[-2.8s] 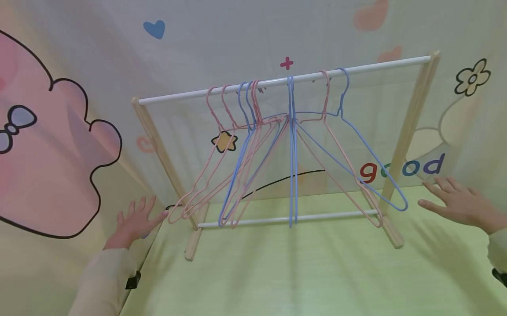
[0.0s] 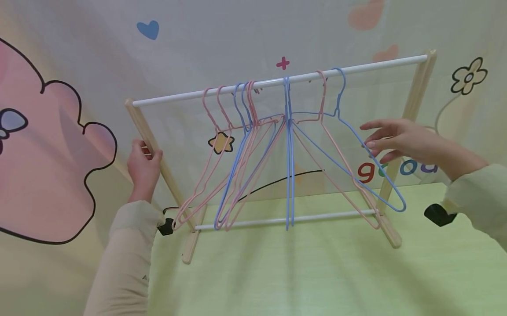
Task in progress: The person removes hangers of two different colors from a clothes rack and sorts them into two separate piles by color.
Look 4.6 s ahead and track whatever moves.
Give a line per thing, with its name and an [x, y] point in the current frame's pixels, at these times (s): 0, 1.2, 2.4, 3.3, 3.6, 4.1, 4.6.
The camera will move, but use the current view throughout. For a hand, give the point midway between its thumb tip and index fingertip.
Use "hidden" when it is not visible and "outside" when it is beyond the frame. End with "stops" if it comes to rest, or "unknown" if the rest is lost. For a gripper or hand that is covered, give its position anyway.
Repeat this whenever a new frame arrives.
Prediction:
blue wire hanger: [345, 140] [370, 126] [401, 183] [391, 231] [390, 240] [386, 253] [381, 260]
right hand: [359, 139] [387, 142] [421, 187] [406, 227] [404, 238] [404, 250] [401, 254]

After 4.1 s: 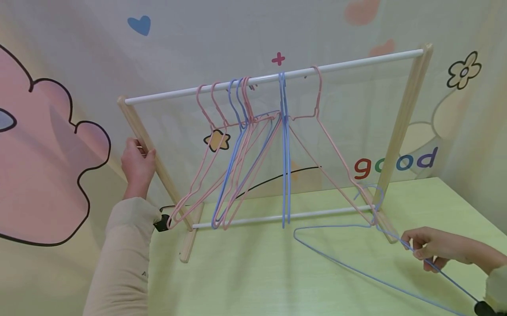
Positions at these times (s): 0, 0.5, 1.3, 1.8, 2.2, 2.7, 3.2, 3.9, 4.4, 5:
blue wire hanger: [383, 249] [378, 256] [377, 262] stops
right hand: [400, 245] [398, 250] [396, 256] [401, 260] [390, 241] [376, 205] [362, 177] [346, 153] [335, 154] [329, 158]

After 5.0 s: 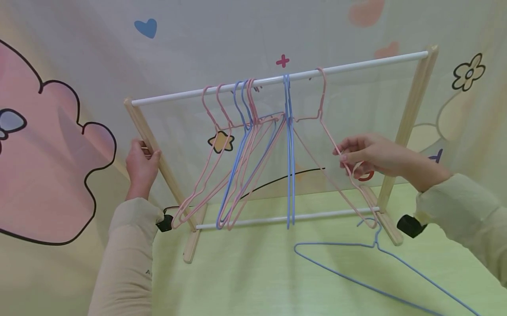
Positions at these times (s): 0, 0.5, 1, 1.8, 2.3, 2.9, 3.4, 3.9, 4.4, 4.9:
pink wire hanger: [329, 150] [338, 141] [360, 150] [374, 187] [361, 210] [345, 240] [321, 255] [297, 262] [280, 265] [265, 272]
right hand: [334, 159] [346, 157] [378, 171] [395, 201] [381, 219] [367, 242] [350, 255] [330, 259] [312, 260] [298, 263]

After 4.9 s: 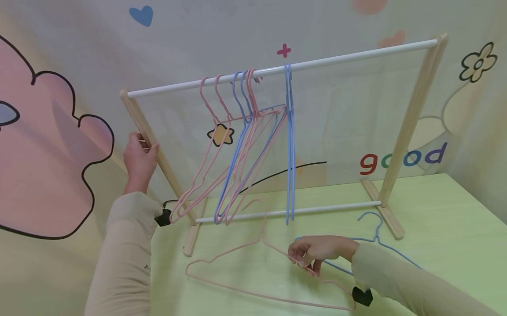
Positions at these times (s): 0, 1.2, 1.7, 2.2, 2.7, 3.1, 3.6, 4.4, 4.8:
pink wire hanger: [265, 267] [243, 270] [240, 275] stops
right hand: [298, 258] [276, 256] [276, 259] [277, 256] [276, 250] [276, 236] [288, 216] [301, 168] [296, 143]

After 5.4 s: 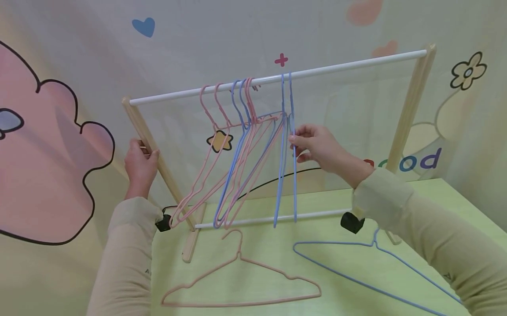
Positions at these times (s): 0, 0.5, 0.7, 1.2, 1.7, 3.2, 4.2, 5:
blue wire hanger: [294, 147] [319, 132] [338, 134] [354, 139] [380, 154] [396, 226] [384, 256] [378, 262]
right hand: [291, 140] [313, 131] [331, 134] [363, 147] [393, 163] [405, 222] [400, 249] [390, 252]

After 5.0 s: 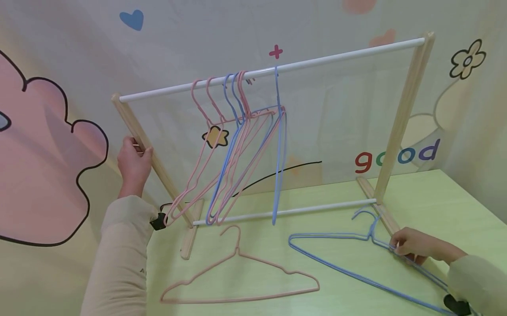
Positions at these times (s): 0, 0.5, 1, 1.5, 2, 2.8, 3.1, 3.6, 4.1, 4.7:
blue wire hanger: [280, 145] [280, 145] [280, 145] [280, 145] [280, 145] [280, 145] [280, 145] [279, 143] [298, 135] [344, 138]
right hand: [387, 246] [384, 246] [380, 234] [350, 203] [326, 177] [288, 147] [279, 144] [277, 139] [295, 135] [345, 145]

